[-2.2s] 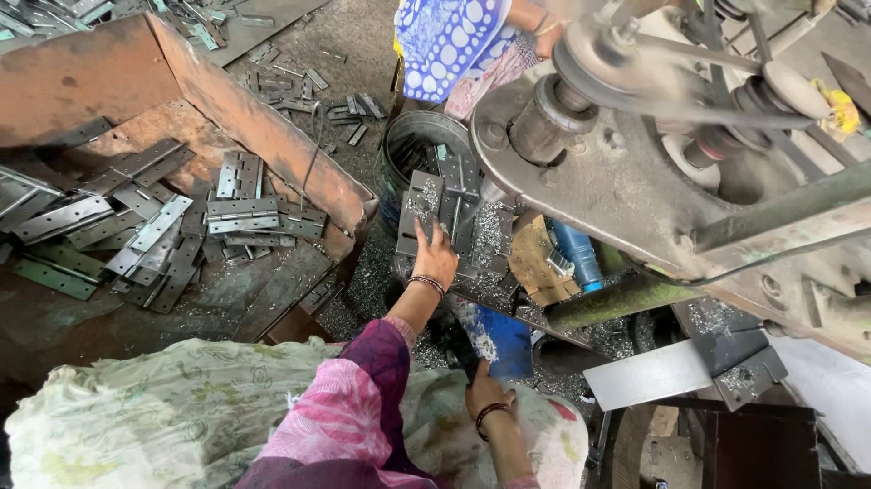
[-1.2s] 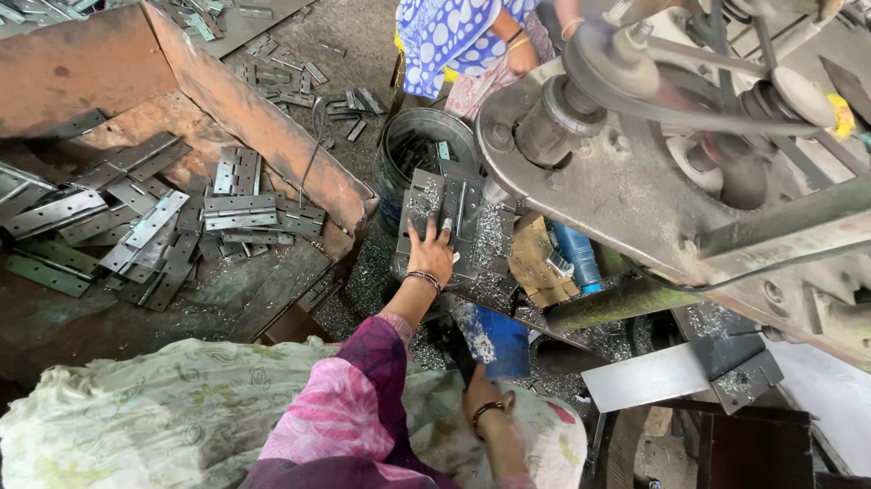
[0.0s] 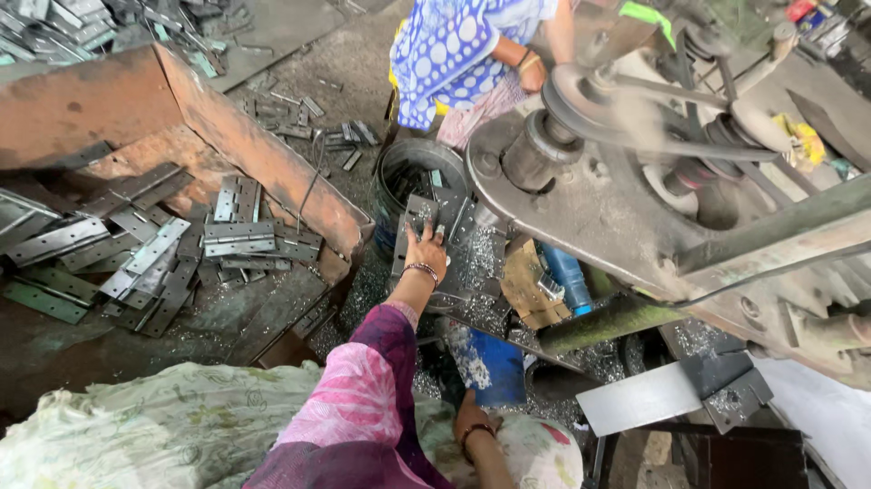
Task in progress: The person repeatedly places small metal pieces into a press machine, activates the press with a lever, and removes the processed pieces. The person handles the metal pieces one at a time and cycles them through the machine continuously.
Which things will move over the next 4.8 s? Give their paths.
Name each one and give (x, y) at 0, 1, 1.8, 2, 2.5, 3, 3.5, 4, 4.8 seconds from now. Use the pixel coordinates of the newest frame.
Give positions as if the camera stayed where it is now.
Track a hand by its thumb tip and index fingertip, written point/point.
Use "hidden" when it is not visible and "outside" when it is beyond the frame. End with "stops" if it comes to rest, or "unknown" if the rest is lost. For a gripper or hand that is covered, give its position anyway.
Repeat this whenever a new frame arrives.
black-wrapped press lever: (449, 380) (462, 382) (462, 382) (460, 359) (463, 358) (466, 363) (458, 368) (453, 371) (449, 374)
dark steel hinge: (453, 220) (455, 282) (450, 268) (450, 263) (454, 261) (456, 255) (454, 241) (461, 230) (462, 220)
left hand: (443, 256)/(439, 245) (429, 290)/(428, 287) (433, 310)/(432, 293) (438, 299)/(436, 289) (440, 294)/(437, 287) (441, 287)/(436, 282) (439, 289)/(434, 281) (444, 277)/(439, 268) (447, 258)/(444, 249)
right hand: (462, 412)/(473, 392) (479, 345)/(494, 327) (451, 326)/(458, 298) (459, 380)/(475, 354) (470, 398)/(482, 379) (471, 401)/(483, 375) (468, 401)/(478, 374) (455, 414)/(468, 386) (461, 408)/(474, 385)

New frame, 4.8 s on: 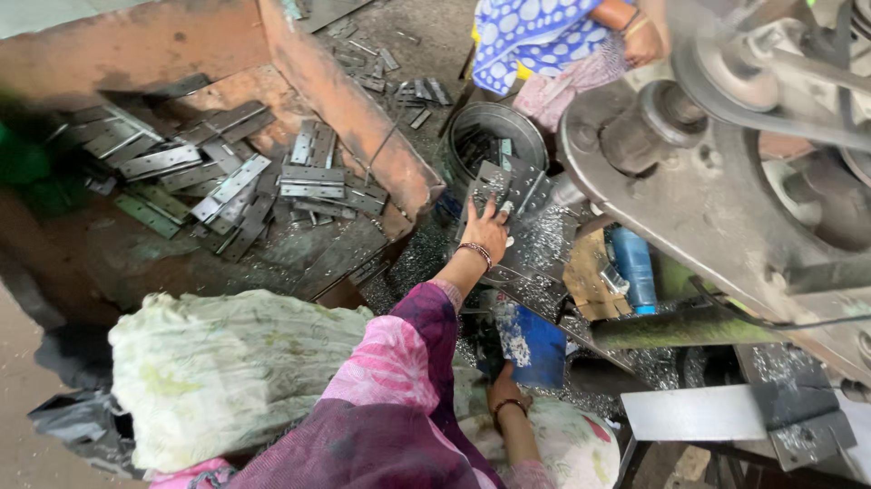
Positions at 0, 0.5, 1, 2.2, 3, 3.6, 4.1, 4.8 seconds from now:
black-wrapped press lever: (489, 353) (504, 342) (506, 333) (523, 349) (512, 336) (504, 344) (492, 353) (495, 350)
dark steel hinge: (525, 198) (520, 200) (520, 200) (520, 200) (524, 185) (529, 179) hidden hidden
shiny steel hinge: (233, 189) (233, 189) (233, 186) (521, 275) (513, 235) (517, 226) (518, 221) (522, 209)
left hand: (502, 236)/(500, 226) (298, 204)/(284, 196) (253, 218)/(238, 218) (501, 315)/(506, 311) (493, 266)/(488, 261) (498, 261)/(491, 251) (499, 253)/(492, 244) (504, 230)/(499, 223)
right hand: (492, 387)/(509, 367) (515, 373)/(535, 346) (521, 371)/(538, 346) (510, 373)/(529, 341) (508, 371)/(525, 348) (504, 377)/(518, 365) (496, 383)/(512, 364) (493, 384)/(511, 367)

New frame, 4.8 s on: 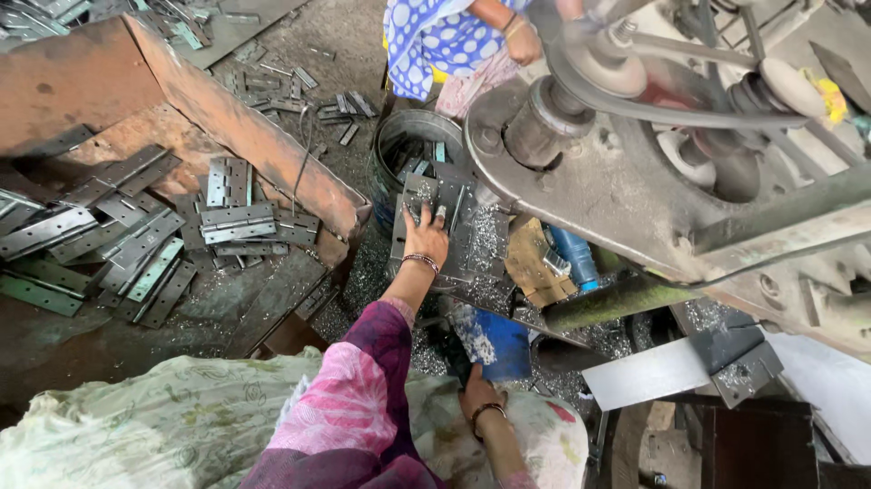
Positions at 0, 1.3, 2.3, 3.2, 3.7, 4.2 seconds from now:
shiny steel hinge: (455, 211) (445, 268) (446, 261) (454, 257) (453, 245) (452, 235)
left hand: (445, 233)/(439, 226) (427, 302)/(425, 293) (444, 298)/(433, 278) (445, 296)/(440, 273) (441, 282)/(437, 271) (447, 268)/(439, 263)
right hand: (462, 389)/(477, 368) (467, 388)/(482, 366) (458, 302)/(455, 275) (472, 383)/(485, 361) (463, 388)/(471, 360) (462, 387)/(473, 355)

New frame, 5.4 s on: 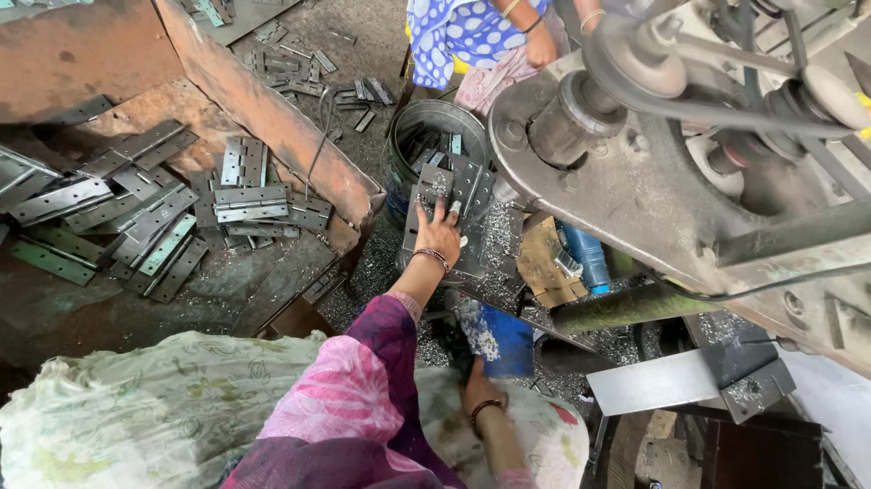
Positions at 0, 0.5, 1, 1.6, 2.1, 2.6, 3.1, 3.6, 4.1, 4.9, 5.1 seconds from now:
black-wrapped press lever: (459, 349) (469, 346) (479, 341) (479, 341) (472, 343) (473, 341) (472, 338) (477, 329) (458, 343) (456, 352) (467, 340)
shiny steel hinge: (471, 194) (468, 195) (468, 195) (468, 195) (468, 195) (468, 195) (468, 195) (474, 182) (472, 176) (475, 185) (471, 186)
dark gray steel hinge: (204, 200) (204, 200) (195, 209) (197, 208) (226, 214) (437, 258) (476, 264) (472, 234) (467, 225) (464, 240) (460, 245)
left hand: (455, 235)/(452, 226) (424, 222)/(419, 198) (251, 226)/(222, 224) (261, 231)/(228, 239) (260, 233)/(221, 235) (420, 263)/(388, 248) (448, 300)/(449, 290) (448, 271)/(451, 268) (448, 267)/(451, 265) (447, 268)/(453, 263) (451, 268)/(443, 262)
right hand: (467, 381)/(483, 352) (472, 380)/(489, 351) (491, 368)/(504, 336) (491, 370)/(500, 332) (481, 373)/(494, 336) (476, 369)/(490, 331) (476, 368)/(492, 330) (482, 357)/(499, 321) (471, 387)/(479, 360) (474, 378)/(477, 358) (475, 381)/(489, 356)

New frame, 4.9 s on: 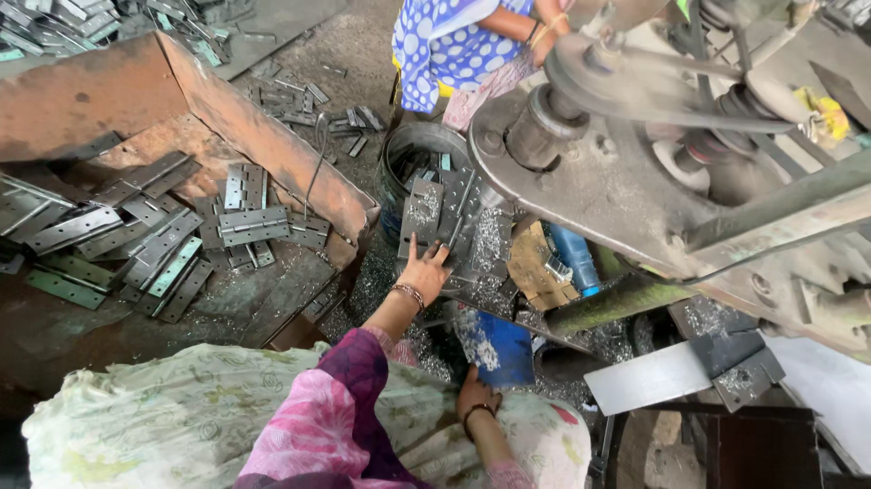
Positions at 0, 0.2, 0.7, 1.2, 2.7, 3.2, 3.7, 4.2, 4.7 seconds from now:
black-wrapped press lever: (455, 359) (464, 344) (472, 341) (467, 345) (457, 358) (473, 333) (454, 359) (457, 361) (468, 354)
shiny steel hinge: (463, 194) (459, 195) (458, 183) (462, 180) (459, 177) hidden hidden hidden hidden
dark gray steel hinge: (452, 240) (450, 242) (454, 230) (456, 225) (455, 224) (458, 226) stops
left hand: (441, 274)/(447, 270) (445, 274)/(437, 270) (452, 262)/(447, 252) (454, 263)/(448, 253) (457, 261)/(451, 248) (457, 268)/(452, 260) (451, 265)/(443, 259) (453, 246)/(448, 239) (454, 243)/(446, 237)
right hand: (473, 384)/(476, 365) (474, 385)/(486, 361) (483, 371)/(493, 351) (480, 378)/(489, 360) (471, 395)/(482, 366) (492, 365)/(498, 350) (468, 389)/(478, 366) (472, 390)/(481, 369) (482, 387)/(491, 374)

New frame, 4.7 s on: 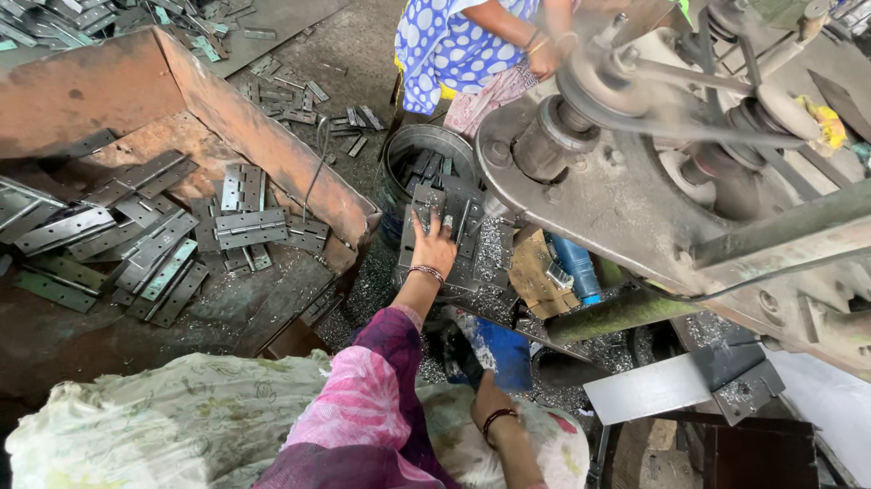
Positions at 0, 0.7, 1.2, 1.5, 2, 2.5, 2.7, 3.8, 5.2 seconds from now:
black-wrapped press lever: (465, 359) (456, 364) (465, 357) (460, 361) (451, 368) (468, 354) (453, 363) (466, 355) (446, 367)
dark gray steel hinge: (463, 225) (461, 217) (463, 223) (461, 218) (461, 218) (458, 213) (461, 206) stops
right hand: (480, 393)/(488, 379) (470, 400)/(486, 370) (482, 397)/(492, 373) (473, 398)/(485, 373) (463, 384)/(473, 383) (484, 393)/(496, 372) (471, 401)/(478, 384) (481, 396)/(489, 375) (462, 396)/(469, 383)

